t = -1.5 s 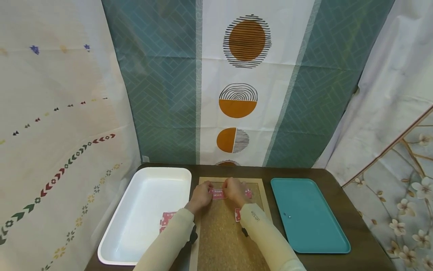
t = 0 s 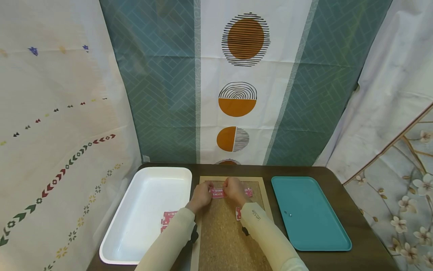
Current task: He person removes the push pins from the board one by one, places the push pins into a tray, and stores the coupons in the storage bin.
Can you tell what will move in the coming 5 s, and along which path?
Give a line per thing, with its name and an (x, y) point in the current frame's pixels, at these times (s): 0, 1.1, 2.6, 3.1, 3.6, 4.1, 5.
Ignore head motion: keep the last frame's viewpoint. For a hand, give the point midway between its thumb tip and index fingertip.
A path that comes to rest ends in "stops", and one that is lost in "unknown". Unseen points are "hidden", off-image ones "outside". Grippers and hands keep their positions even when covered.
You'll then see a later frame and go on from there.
pink coupon: (218, 193) (218, 193) (219, 194) (219, 193) (217, 189) (213, 186) (205, 183)
small silver push pin: hidden hidden hidden hidden hidden (239, 183) (251, 186)
left hand: (211, 190) (211, 190) (212, 190) (211, 189) (209, 186) (204, 184) (196, 181)
right hand: (222, 189) (221, 189) (223, 184) (227, 187) (231, 185) (238, 185) (250, 186)

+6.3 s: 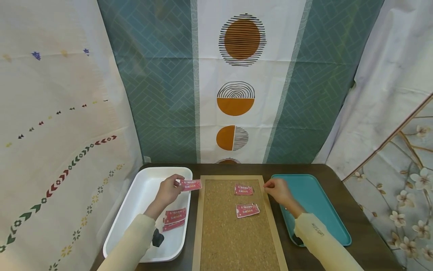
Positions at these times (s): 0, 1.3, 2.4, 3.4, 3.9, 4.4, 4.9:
pink coupon: (191, 185) (178, 201) (177, 211) stops
small silver push pin: (265, 188) (282, 199) (287, 205) hidden hidden (288, 205) (288, 205)
left hand: (181, 183) (169, 201) (167, 206) (190, 184) (207, 189) (224, 199) (231, 204)
right hand: (263, 188) (280, 198) (285, 207) (267, 198) (256, 199) (252, 201) (252, 203)

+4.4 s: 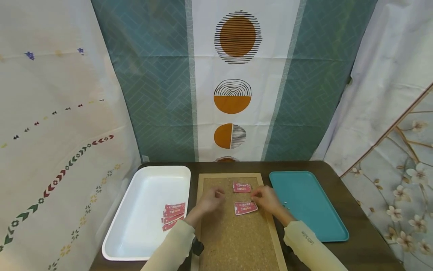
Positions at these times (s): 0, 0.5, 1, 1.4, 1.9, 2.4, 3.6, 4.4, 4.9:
left hand: (222, 196) (229, 202) (233, 204) (236, 206) stops

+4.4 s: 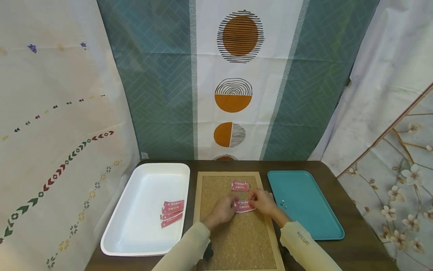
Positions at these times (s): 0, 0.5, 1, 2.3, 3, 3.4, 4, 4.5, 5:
pink coupon: (244, 205) (244, 205) (244, 206) (229, 194) (213, 187) (208, 186) (196, 185) (187, 187) (181, 190)
small silver push pin: (250, 200) (249, 199) (248, 198) (258, 195) (266, 193) (270, 195) (278, 196) (282, 196) (284, 197)
left hand: (236, 204) (236, 204) (236, 205) (222, 191) (206, 185) (200, 184) (188, 185) (178, 188) (170, 193)
right hand: (248, 202) (248, 202) (246, 201) (257, 195) (265, 193) (268, 195) (275, 195) (280, 196) (283, 197)

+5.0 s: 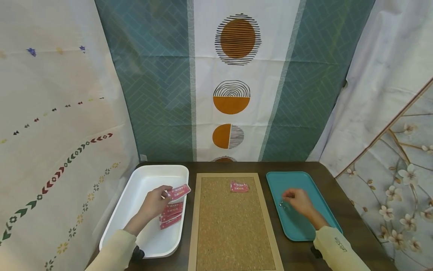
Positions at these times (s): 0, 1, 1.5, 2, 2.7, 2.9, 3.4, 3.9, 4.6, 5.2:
pink coupon: (179, 192) (172, 207) (173, 203) stops
left hand: (168, 195) (163, 210) (163, 202) (178, 183) (198, 180) (201, 182) (209, 184) (216, 186) (227, 184) (229, 184)
right hand: (281, 198) (284, 205) (284, 199) (271, 192) (259, 186) (256, 186) (251, 186) (248, 185) (243, 184) (242, 184)

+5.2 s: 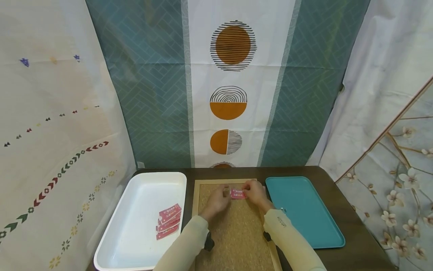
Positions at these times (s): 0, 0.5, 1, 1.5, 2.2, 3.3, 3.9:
pink coupon: (238, 193) (238, 194) (238, 194) (238, 194) (237, 194) (237, 193) (230, 188)

